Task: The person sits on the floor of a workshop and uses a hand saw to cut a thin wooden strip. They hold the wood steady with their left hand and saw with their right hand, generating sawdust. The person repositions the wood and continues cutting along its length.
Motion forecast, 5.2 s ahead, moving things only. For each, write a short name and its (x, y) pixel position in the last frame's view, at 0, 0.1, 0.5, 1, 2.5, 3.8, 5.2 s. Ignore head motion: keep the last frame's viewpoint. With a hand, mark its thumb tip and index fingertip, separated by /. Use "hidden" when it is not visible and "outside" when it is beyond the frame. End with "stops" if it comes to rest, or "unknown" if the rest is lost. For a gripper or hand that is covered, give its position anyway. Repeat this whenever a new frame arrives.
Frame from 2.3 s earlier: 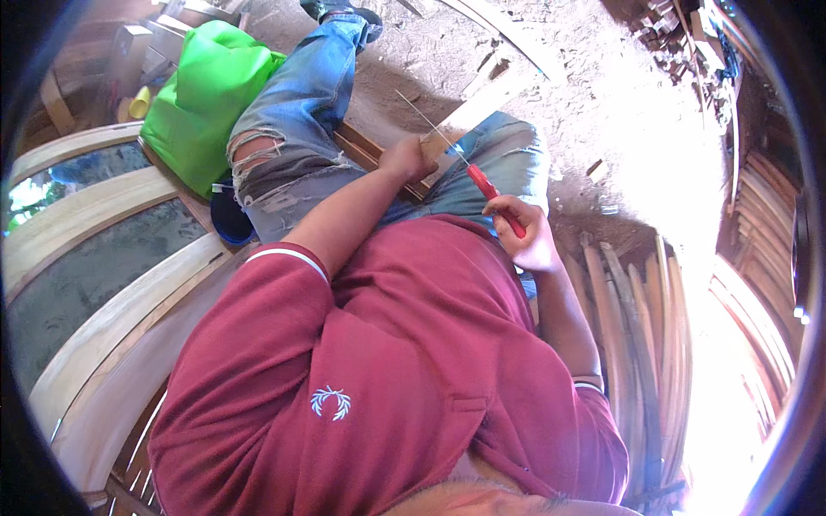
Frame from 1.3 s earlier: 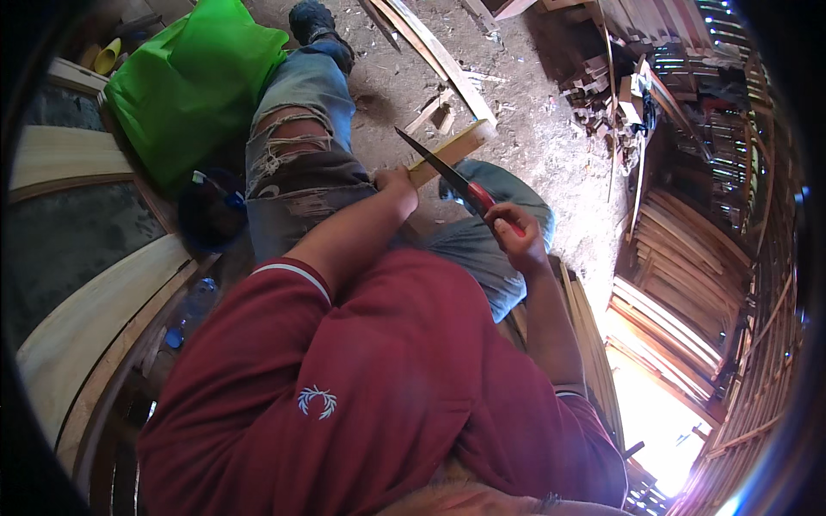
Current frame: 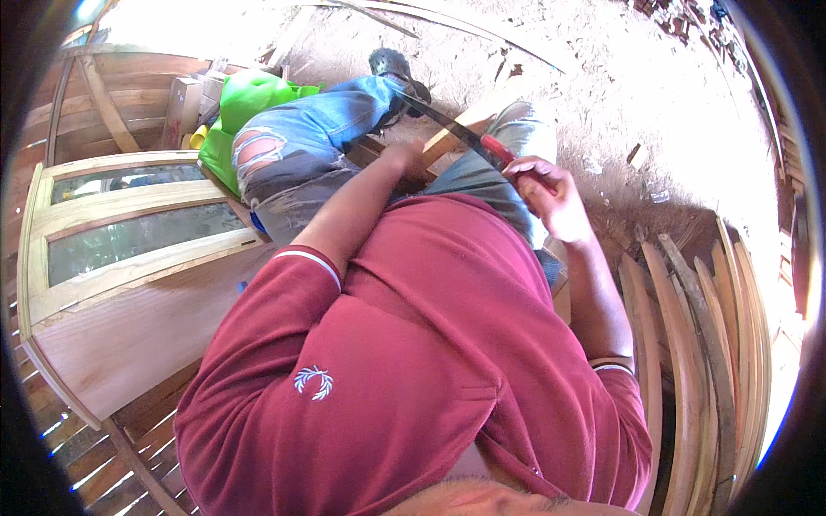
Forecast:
red-handled hand saw: (475, 142) (463, 140) (448, 140) (446, 139) (451, 132) (451, 138) (431, 127)
thin pale wooden strip: (467, 124) (458, 117) (453, 116) (467, 108) (460, 102) (450, 101) (487, 116)
left hand: (425, 179)/(416, 155) (420, 176)/(415, 150) (418, 168)/(436, 137) (423, 165)/(424, 159) (423, 162)/(426, 157) (416, 158)/(416, 162) (444, 169)/(442, 170)
right hand: (522, 184)/(509, 178) (504, 188)/(491, 180) (492, 184)/(478, 176) (490, 183)/(478, 175) (506, 174)/(490, 167) (505, 180)/(491, 173) (467, 162)/(461, 159)

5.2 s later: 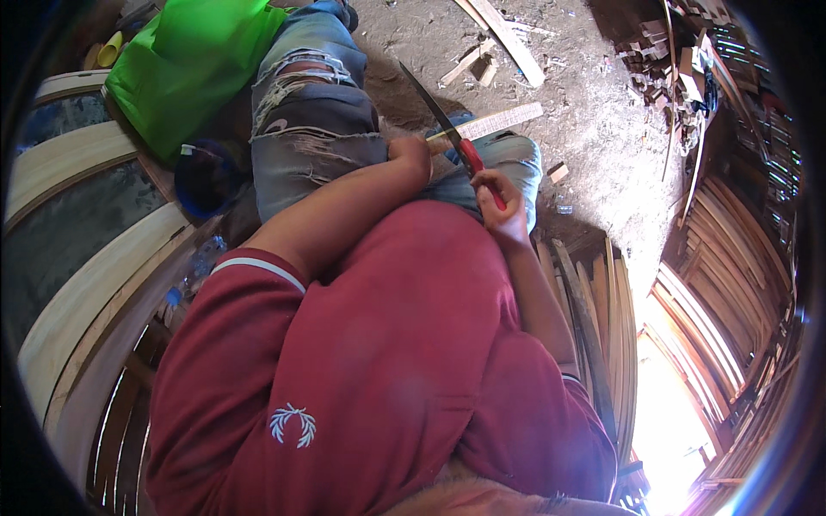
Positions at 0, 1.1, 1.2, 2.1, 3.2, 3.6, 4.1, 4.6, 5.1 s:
red-handled hand saw: (454, 137) (472, 156) (478, 168) (466, 141) (478, 153) (451, 113) (485, 167) (491, 177) (474, 145)
left hand: (418, 161)/(412, 158) (412, 157)/(407, 152) (413, 159)/(408, 152) (415, 154)/(409, 143) (417, 148)/(411, 135) (420, 153)/(414, 136) (419, 152)/(413, 136) (422, 149)/(417, 137) (418, 144)/(412, 129)
right hand: (483, 192)/(475, 185) (497, 214)/(488, 205) (507, 223)/(498, 214) (497, 203)/(489, 194) (515, 210)/(507, 199) (476, 161)/(470, 153) (510, 217)/(504, 209) (521, 230)/(512, 223) (501, 191)/(492, 184)

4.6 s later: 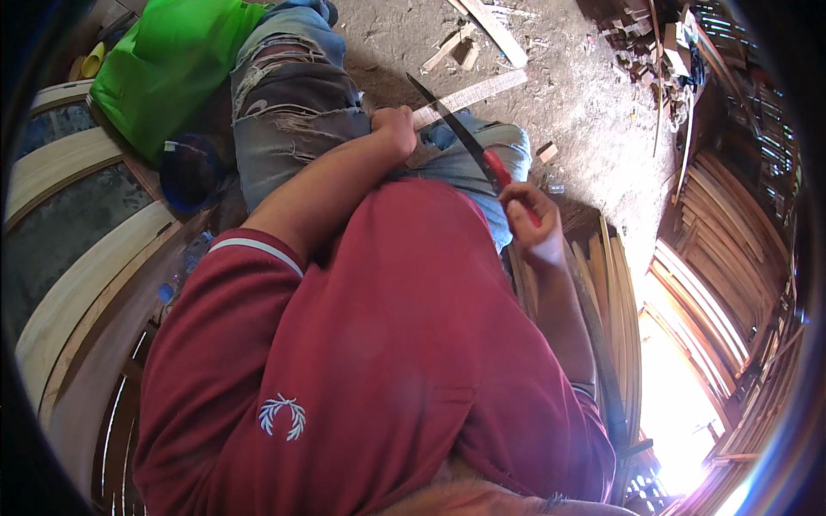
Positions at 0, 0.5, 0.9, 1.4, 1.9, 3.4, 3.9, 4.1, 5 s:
red-handled hand saw: (475, 150) (455, 118) (475, 147) (471, 133) (434, 93) (434, 92) (485, 158) (432, 92) (442, 104)
thin pale wooden strip: (465, 98) (464, 93) (464, 97) (462, 90) (458, 82) (456, 77) (464, 92) (457, 84) (466, 100)
right hand: (510, 201)/(500, 195) (486, 162)/(476, 157) (509, 198)/(498, 194) (507, 182)/(497, 179) (464, 140)/(457, 133) (466, 143)/(458, 137) (518, 211)/(509, 207) (468, 138)/(462, 133) (465, 150)/(457, 145)

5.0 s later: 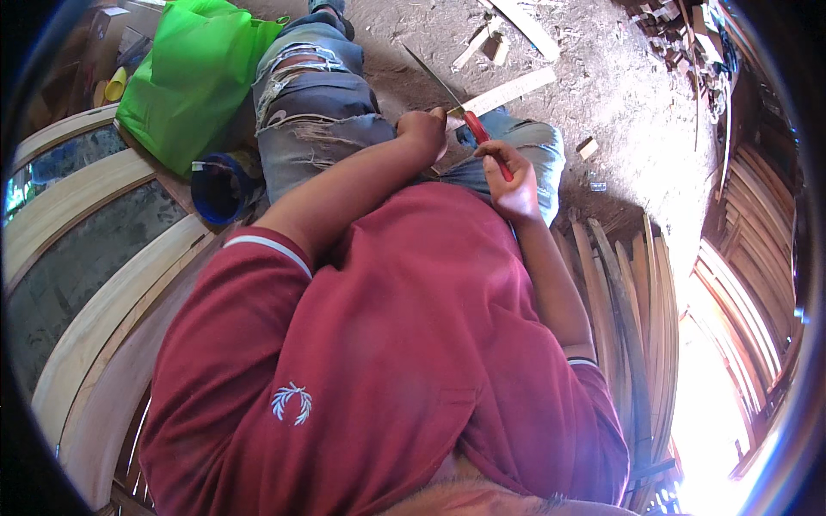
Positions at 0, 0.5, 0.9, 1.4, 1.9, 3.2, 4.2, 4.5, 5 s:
red-handled hand saw: (462, 108) (508, 169) (478, 113) (483, 121) (494, 133) (527, 153) (499, 121) (511, 133) (538, 126)
thin pale wooden strip: (493, 99) (488, 97) (467, 78) (474, 91) (449, 95) (452, 96) (443, 80) (452, 94) (451, 93)
left hand: (436, 134)/(430, 119) (435, 130)/(427, 119) (420, 123)/(413, 107) (454, 48)/(442, 33) (529, 66)/(531, 63) (532, 67)/(521, 64) (513, 48)/(502, 43) (532, 66)/(521, 61) (531, 60)/(520, 56)
right hand: (489, 156)/(481, 150) (543, 234)/(532, 228) (514, 161)/(503, 158) (511, 171)/(501, 166) (504, 186)/(496, 176) (555, 227)/(549, 216) (515, 180)/(509, 171) (526, 200)/(519, 191) (561, 195)/(554, 184)

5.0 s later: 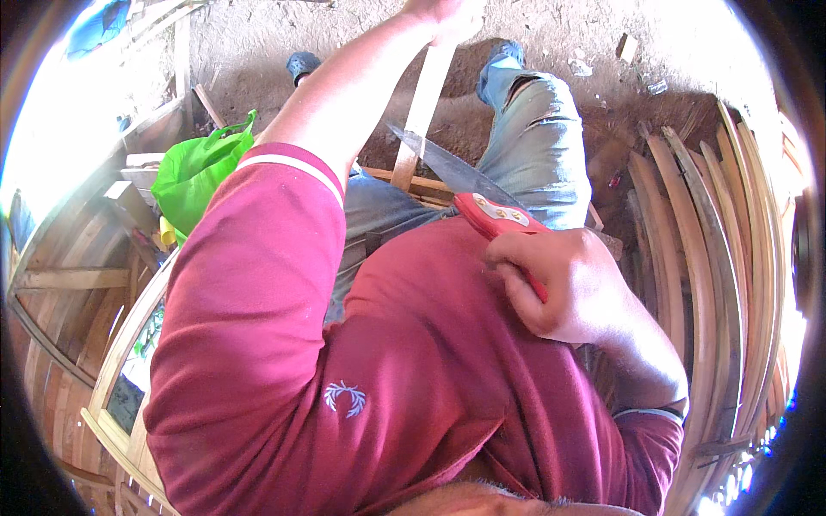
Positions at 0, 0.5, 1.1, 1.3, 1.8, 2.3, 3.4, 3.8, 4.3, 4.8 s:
red-handled hand saw: (467, 191) (403, 155) (479, 186) (461, 182) (474, 194) (411, 154) (404, 144) (491, 190) (444, 152) (489, 173)
thin pale wooden strip: (425, 106) (429, 100) (415, 98) (412, 101) (427, 106) (422, 103) (419, 98) (425, 103) (444, 102) (426, 103)
left hand: (478, 18)/(467, 19) (484, 20)/(470, 22) (462, 14)/(451, 15) (461, 15)/(449, 16) (483, 26)/(470, 26) (478, 14)/(472, 11) (475, 16)/(464, 16) (481, 23)/(470, 23) (501, 31)/(491, 31) (480, 15)/(467, 16)
right hand: (510, 277)/(502, 262) (436, 197)/(426, 191) (540, 247)/(529, 240) (506, 238)/(497, 231) (523, 261)/(513, 258) (454, 195)/(446, 189) (436, 183)/(435, 176) (528, 264)/(526, 253) (466, 201)/(460, 192) (531, 246)/(526, 237)

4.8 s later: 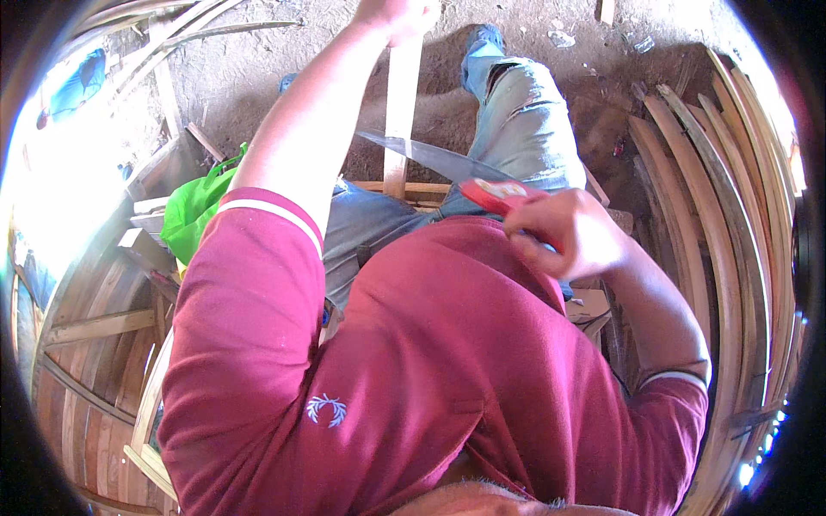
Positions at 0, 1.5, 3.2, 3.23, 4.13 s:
red-handled hand saw: (462, 175) (373, 147) (486, 188) (477, 180) (400, 152)
thin pale wooden strip: (400, 110) (380, 94) (411, 105) (410, 104) (400, 105)
left hand: (433, 9)/(422, 13) (405, 10)/(397, 13) (454, 7)/(442, 11) (453, 5)/(441, 9) (433, 4)/(420, 8)
right hand: (517, 244)/(510, 236) (409, 179)/(406, 176) (553, 268)/(538, 260) (550, 257)/(535, 249) (450, 195)/(442, 193)

